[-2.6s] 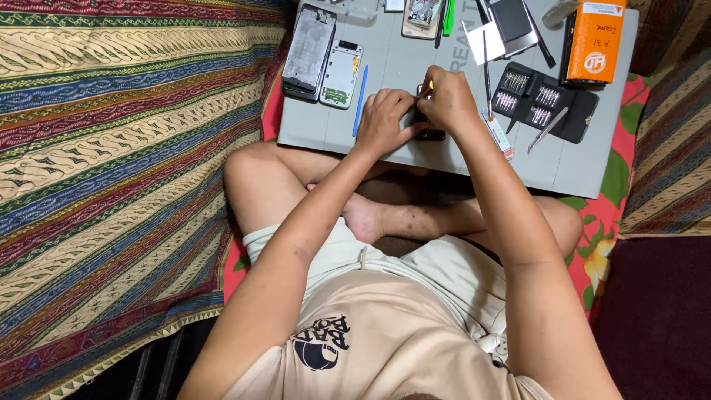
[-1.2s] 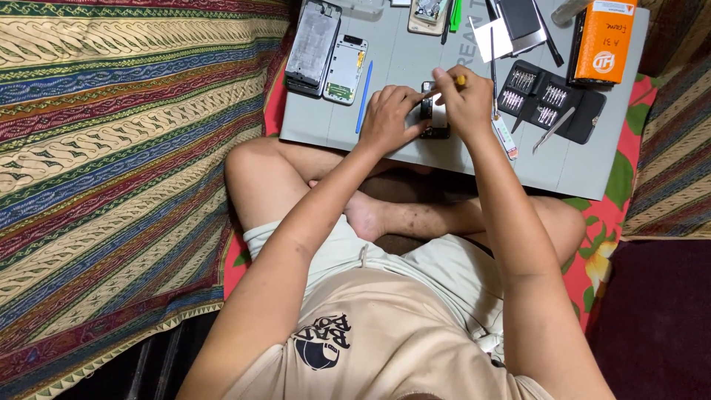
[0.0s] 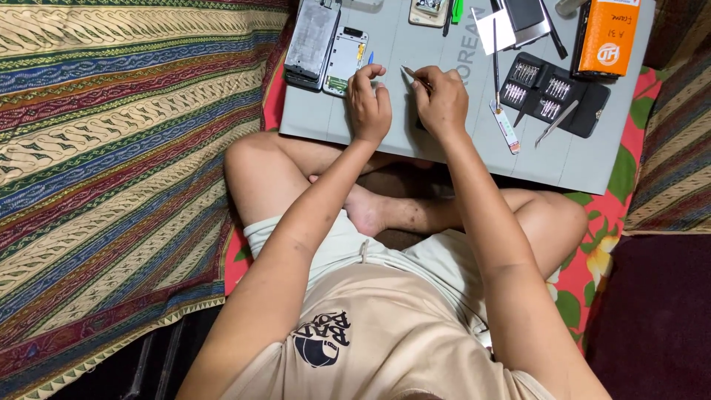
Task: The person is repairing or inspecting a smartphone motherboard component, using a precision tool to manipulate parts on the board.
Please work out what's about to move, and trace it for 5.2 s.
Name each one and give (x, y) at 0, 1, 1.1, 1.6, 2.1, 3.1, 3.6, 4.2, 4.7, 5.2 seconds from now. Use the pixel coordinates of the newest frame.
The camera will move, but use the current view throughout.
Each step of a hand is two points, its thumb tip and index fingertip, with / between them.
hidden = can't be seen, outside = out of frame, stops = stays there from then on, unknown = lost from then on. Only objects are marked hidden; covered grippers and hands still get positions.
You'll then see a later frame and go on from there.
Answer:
opened black smartphone: (422, 111) (422, 111) (422, 111) (442, 99) (441, 99) (439, 102) (438, 103) (434, 98) stops
gold precision screwdriver: (419, 79) (450, 92) (458, 99) (453, 106) stops
left hand: (380, 87)/(380, 68) (410, 94)/(404, 76) (415, 100)/(415, 82) (420, 105)/(423, 93) (419, 102)/(420, 99) (424, 108)/(415, 110) (421, 111)/(415, 110) (426, 117)/(420, 115) (422, 120)/(419, 118) (420, 115)/(417, 114)
right hand: (418, 85)/(419, 76) (456, 81)/(447, 92) (465, 86)/(455, 99) (462, 93)/(453, 104) stops

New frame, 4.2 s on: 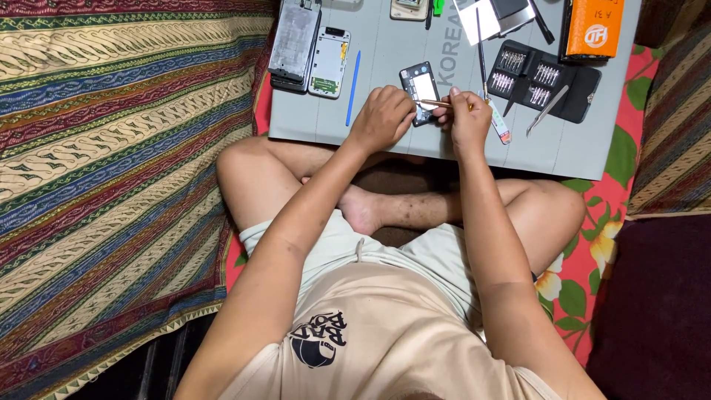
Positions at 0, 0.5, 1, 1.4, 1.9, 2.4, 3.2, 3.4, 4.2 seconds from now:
gold precision screwdriver: (446, 104) (446, 104) (446, 105) (446, 104) (447, 104) (431, 112) (424, 107) stops
left hand: (416, 112)/(410, 111) (412, 116)/(409, 114) (410, 111)/(407, 110) (412, 114)/(406, 116) (400, 102)/(401, 100) (396, 90)/(398, 82) (403, 91)/(401, 82) (402, 92)/(401, 82) (403, 95)/(406, 85)
right hand: (457, 89)/(448, 101) (457, 89)/(449, 101) (456, 89)/(448, 101) (457, 90)/(449, 101) (441, 102)/(448, 99) (433, 112)/(439, 108) (424, 112)/(425, 104) stops

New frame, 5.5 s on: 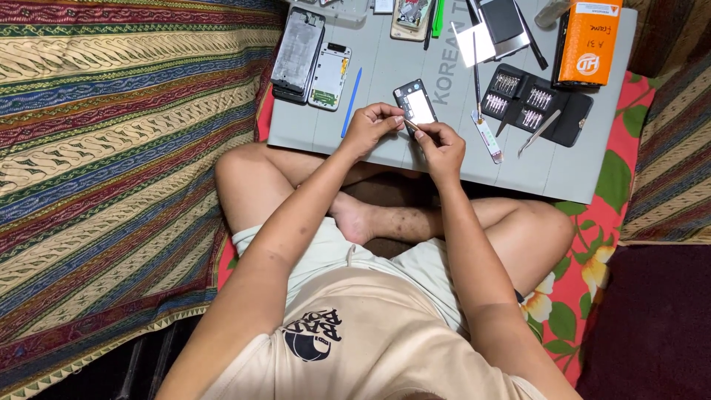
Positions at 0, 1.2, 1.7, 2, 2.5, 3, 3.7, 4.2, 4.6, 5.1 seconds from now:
gold precision screwdriver: (419, 129) (432, 125) (450, 120) (460, 117) (446, 122) (431, 124) (414, 117) (413, 117) stops
left hand: (401, 119)/(402, 112) (404, 128)/(405, 114) (399, 122)/(400, 106) (396, 117)/(399, 115) (385, 107)/(392, 118) (384, 107)/(393, 117) (383, 107)/(392, 118) (398, 146)/(409, 108) (407, 146)/(407, 106) (411, 145)/(404, 103)
right hand: (419, 133)/(420, 128) (431, 124)/(436, 124) (455, 116)/(458, 117) (467, 113)/(470, 115) (443, 120)/(447, 120) (424, 124)/(428, 123) (415, 124)/(421, 121) (414, 118)/(426, 117) (410, 119)/(421, 118) (404, 115)/(418, 106)

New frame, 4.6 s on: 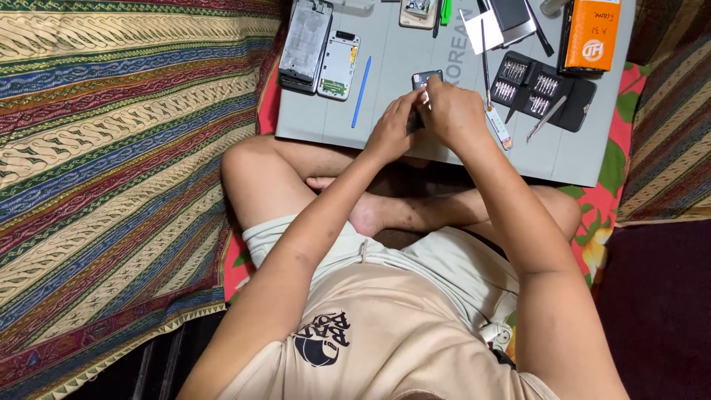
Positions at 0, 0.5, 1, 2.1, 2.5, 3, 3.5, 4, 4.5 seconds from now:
left hand: (420, 131)/(422, 89) (425, 130)/(418, 85) (413, 130)/(420, 82) (420, 131)/(419, 84) (421, 131)/(418, 86) (418, 126)/(420, 85) (419, 130)/(421, 88) (415, 131)/(419, 87) (406, 127)/(419, 87)

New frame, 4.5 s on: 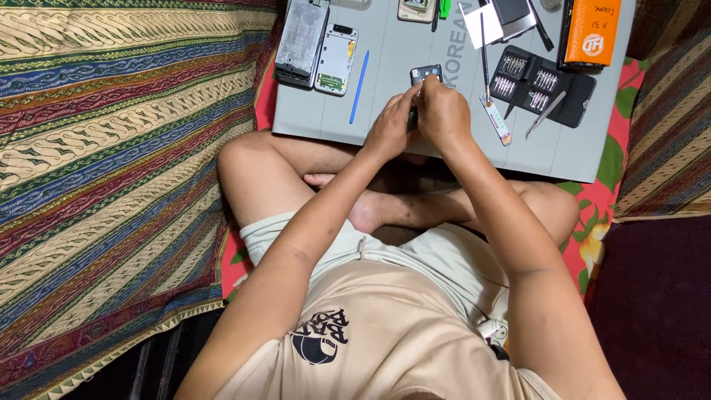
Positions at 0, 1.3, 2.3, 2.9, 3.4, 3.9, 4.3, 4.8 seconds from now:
gold precision screwdriver: (423, 93) (444, 98) (448, 108) (444, 107) (440, 100) (440, 99) (441, 102) (443, 106)
right hand: (418, 98)/(427, 99) (440, 102)/(447, 98) (444, 112)/(450, 107) (442, 114)/(445, 106) (430, 95)/(456, 99) (424, 93)/(456, 103) (439, 99)/(452, 92) (440, 107)/(453, 90)

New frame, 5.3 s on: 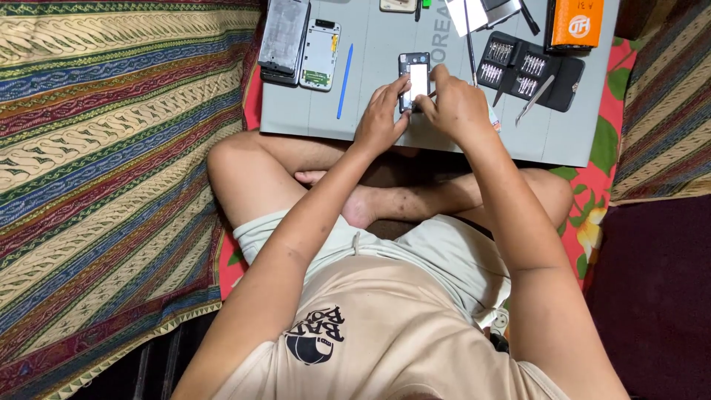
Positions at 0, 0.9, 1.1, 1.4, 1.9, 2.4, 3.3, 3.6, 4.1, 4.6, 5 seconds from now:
gold precision screwdriver: (431, 94) (432, 91) (430, 90) (428, 84) (420, 89) (442, 76) (425, 57) (416, 57) (419, 53) (437, 52) (430, 50)
right hand: (421, 95)/(437, 79) (418, 91)/(428, 87) (420, 84)/(433, 60) (423, 88)/(439, 59) (420, 97)/(425, 65) (434, 73)/(463, 46) (414, 57)/(432, 30) (409, 63)/(415, 31) (415, 59)/(417, 30) (432, 55)/(444, 30) (425, 55)/(432, 28)

